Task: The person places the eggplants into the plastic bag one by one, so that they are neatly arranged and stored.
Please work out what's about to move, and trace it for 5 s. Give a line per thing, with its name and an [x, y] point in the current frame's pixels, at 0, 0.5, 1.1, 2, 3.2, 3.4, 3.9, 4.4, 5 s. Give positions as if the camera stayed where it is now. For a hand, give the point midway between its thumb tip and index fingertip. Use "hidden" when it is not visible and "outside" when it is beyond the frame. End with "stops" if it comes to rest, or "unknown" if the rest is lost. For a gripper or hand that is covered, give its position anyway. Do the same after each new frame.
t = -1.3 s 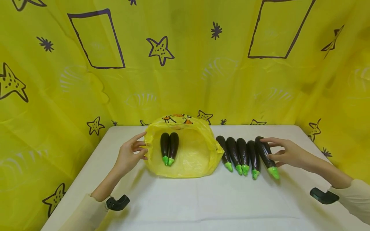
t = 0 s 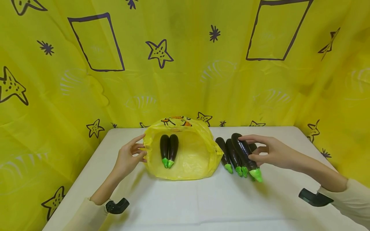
dark purple eggplant with green stem: [246, 156] [229, 154] [212, 157] [191, 159] [185, 150] [184, 149] [181, 149] stops
right hand: [247, 150] [232, 147] [214, 151] [192, 155] [185, 144] [185, 142] [182, 142] stops

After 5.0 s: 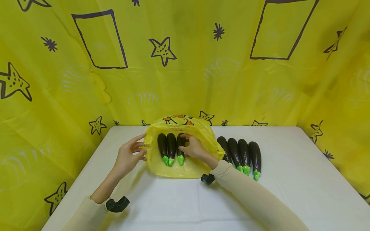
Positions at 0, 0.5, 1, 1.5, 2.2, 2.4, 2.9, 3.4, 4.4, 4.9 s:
right hand: [182, 142] [183, 141] [179, 147] [179, 152] [187, 152] [194, 149] [215, 140] [235, 140] [257, 145] [257, 151]

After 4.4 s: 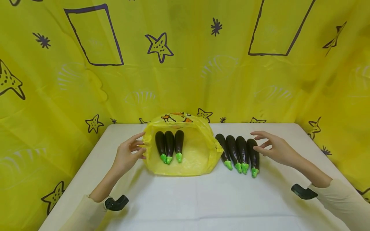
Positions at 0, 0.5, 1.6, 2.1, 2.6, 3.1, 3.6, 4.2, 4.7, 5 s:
dark purple eggplant with green stem: [254, 157] [254, 157] [254, 157] [254, 157] [254, 157] [256, 156] [256, 152] [254, 147] stops
right hand: [255, 142] [256, 148] [255, 149] [255, 149] [255, 150] [258, 147] [257, 144] [255, 139] stops

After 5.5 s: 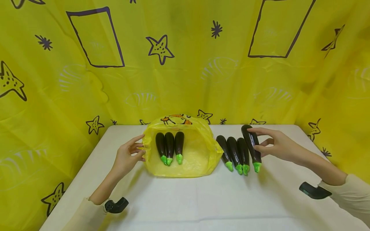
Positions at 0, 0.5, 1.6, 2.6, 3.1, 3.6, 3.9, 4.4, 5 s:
dark purple eggplant with green stem: [253, 147] [247, 147] [229, 149] [202, 155] [193, 155] [188, 151] [188, 149] stops
right hand: [254, 140] [249, 141] [231, 141] [204, 148] [194, 149] [190, 145] [190, 143] stops

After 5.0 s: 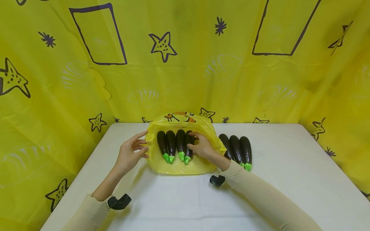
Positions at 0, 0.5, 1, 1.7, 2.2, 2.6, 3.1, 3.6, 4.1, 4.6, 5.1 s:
right hand: [191, 140] [191, 140] [187, 139] [176, 145] [176, 148] [180, 150] [192, 149] [209, 143] [225, 141] [239, 142] [246, 143]

